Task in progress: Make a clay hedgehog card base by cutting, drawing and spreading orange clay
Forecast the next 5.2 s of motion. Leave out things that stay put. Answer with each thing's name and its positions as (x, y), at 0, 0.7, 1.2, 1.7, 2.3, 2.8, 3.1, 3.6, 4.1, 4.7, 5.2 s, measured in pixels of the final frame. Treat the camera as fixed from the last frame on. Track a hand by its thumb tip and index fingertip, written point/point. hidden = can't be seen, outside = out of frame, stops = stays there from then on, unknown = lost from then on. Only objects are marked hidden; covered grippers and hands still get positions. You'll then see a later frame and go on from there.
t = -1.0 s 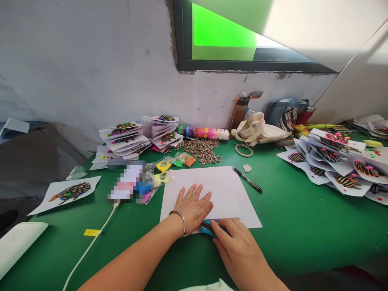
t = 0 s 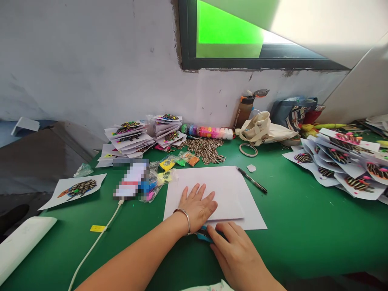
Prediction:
blue utility knife: (206, 234) (221, 235) (247, 244) (241, 241) (198, 225) (196, 238) (230, 239) (280, 189) (286, 194) stops
small white paper sheet: (215, 198) (214, 197) (215, 195) (216, 194) (215, 193) (215, 196) (214, 195) (214, 194) (213, 191) (209, 183) (214, 192)
left hand: (215, 204)/(215, 193) (211, 193)/(213, 193) (214, 221)/(214, 195) (214, 215)/(212, 197) (213, 208)/(211, 198) (213, 204)/(212, 198) (211, 207)/(211, 198) (212, 221)/(212, 196) (209, 211)/(211, 200) (193, 193)/(203, 190) (184, 179)/(194, 172)
right hand: (218, 239)/(206, 227) (234, 243)/(224, 230) (260, 256)/(249, 239) (254, 251)/(242, 234) (208, 231)/(202, 222) (209, 243)/(199, 231) (247, 245)/(235, 229) (283, 192)/(283, 187) (234, 211)/(225, 200) (233, 199)/(223, 195) (226, 182)/(222, 163)

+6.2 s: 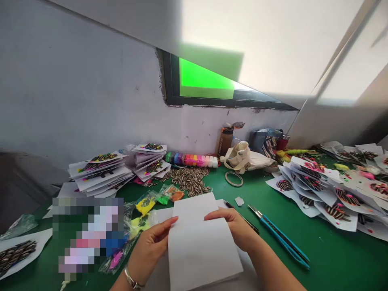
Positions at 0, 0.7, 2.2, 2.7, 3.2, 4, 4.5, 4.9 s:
small white paper sheet: (201, 241) (192, 211) (189, 209) (189, 211) (193, 216) (193, 219) (195, 221) (196, 224)
left hand: (176, 232)/(179, 219) (173, 226)/(174, 226) (172, 224)/(166, 222) (171, 223)/(164, 213) (177, 227)/(176, 220) (178, 228)/(180, 229) (179, 230)/(178, 241) (180, 229)/(176, 243)
right hand: (211, 228)/(206, 220) (211, 215)/(208, 221) (204, 221)/(204, 227) (207, 220)/(207, 211) (214, 209)/(207, 213) (214, 210)/(208, 215) (215, 208)/(218, 222) (216, 208)/(212, 214)

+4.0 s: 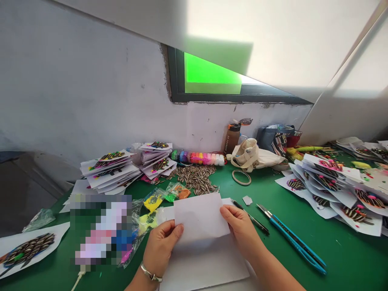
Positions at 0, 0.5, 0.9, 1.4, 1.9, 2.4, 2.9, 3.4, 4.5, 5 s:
small white paper sheet: (201, 217) (203, 219) (203, 222) (205, 226) (204, 226) (210, 233) (208, 230) (197, 219) (195, 216) (198, 218)
left hand: (185, 225)/(187, 227) (187, 227)/(186, 238) (188, 227)/(183, 241) (188, 230)/(187, 241) (190, 229)/(188, 238) (194, 234)/(187, 247) (192, 231)/(189, 242) (183, 224)/(180, 237) (177, 220)/(169, 239) (176, 218)/(176, 231)
right hand: (222, 208)/(216, 213) (223, 207)/(226, 220) (224, 206)/(220, 213) (224, 208)/(227, 218) (225, 206)/(216, 206) (228, 206)/(228, 215) (230, 208)/(222, 215) (221, 221)/(210, 215) (200, 233)/(195, 232) (186, 234)/(187, 253)

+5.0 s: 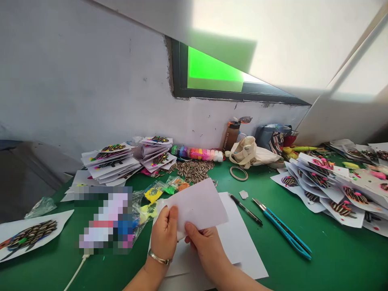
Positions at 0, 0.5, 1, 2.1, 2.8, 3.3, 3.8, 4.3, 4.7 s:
blue utility knife: (284, 228) (284, 228) (284, 228) (284, 228) (284, 228) (284, 228) (284, 228) (277, 221) (246, 239)
small white paper sheet: (197, 208) (197, 206) (189, 207) (210, 213) (199, 211) (195, 207) (200, 224) (202, 222) (200, 221)
left hand: (177, 207)/(176, 220) (175, 205)/(173, 217) (168, 205)/(168, 216) (197, 234)/(194, 235) (192, 226)/(187, 233) (177, 212)/(168, 229) (210, 261)/(210, 231) (209, 259)/(211, 232) (210, 258)/(212, 232)
right hand: (186, 222)/(186, 239) (205, 215)/(207, 234) (215, 221)/(206, 226) (201, 224)/(201, 248) (218, 208)/(223, 226) (217, 211)/(223, 229) (228, 220)/(232, 230) (278, 225)/(278, 218) (255, 248)/(245, 232)

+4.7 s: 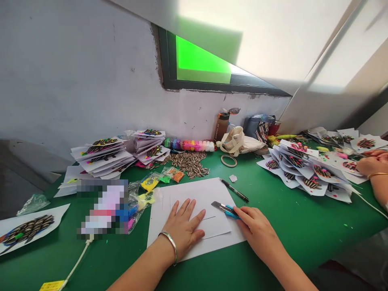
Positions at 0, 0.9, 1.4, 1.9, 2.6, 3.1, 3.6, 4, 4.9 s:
blue utility knife: (234, 213) (237, 218) (239, 219) (238, 219) (235, 211) (228, 203) (232, 213) (233, 216) (219, 225)
right hand: (241, 219)/(233, 208) (246, 225)/(236, 215) (246, 226)/(237, 217) (246, 225)/(237, 216) (240, 215)/(233, 207) (233, 207)/(226, 199) (236, 217)/(226, 210) (239, 220)/(228, 214) (233, 231)/(221, 223)

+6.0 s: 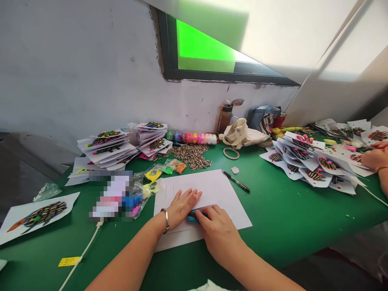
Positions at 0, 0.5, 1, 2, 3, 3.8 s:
blue utility knife: (192, 216) (186, 239) (270, 196) (271, 200) stops
left hand: (195, 197)/(202, 193) (193, 193)/(202, 194) (198, 209)/(200, 195) (195, 208)/(197, 203) (191, 213)/(198, 210) (191, 214)/(199, 209)
right hand: (206, 224)/(195, 216) (200, 245)/(190, 235) (270, 200)/(267, 192) unknown

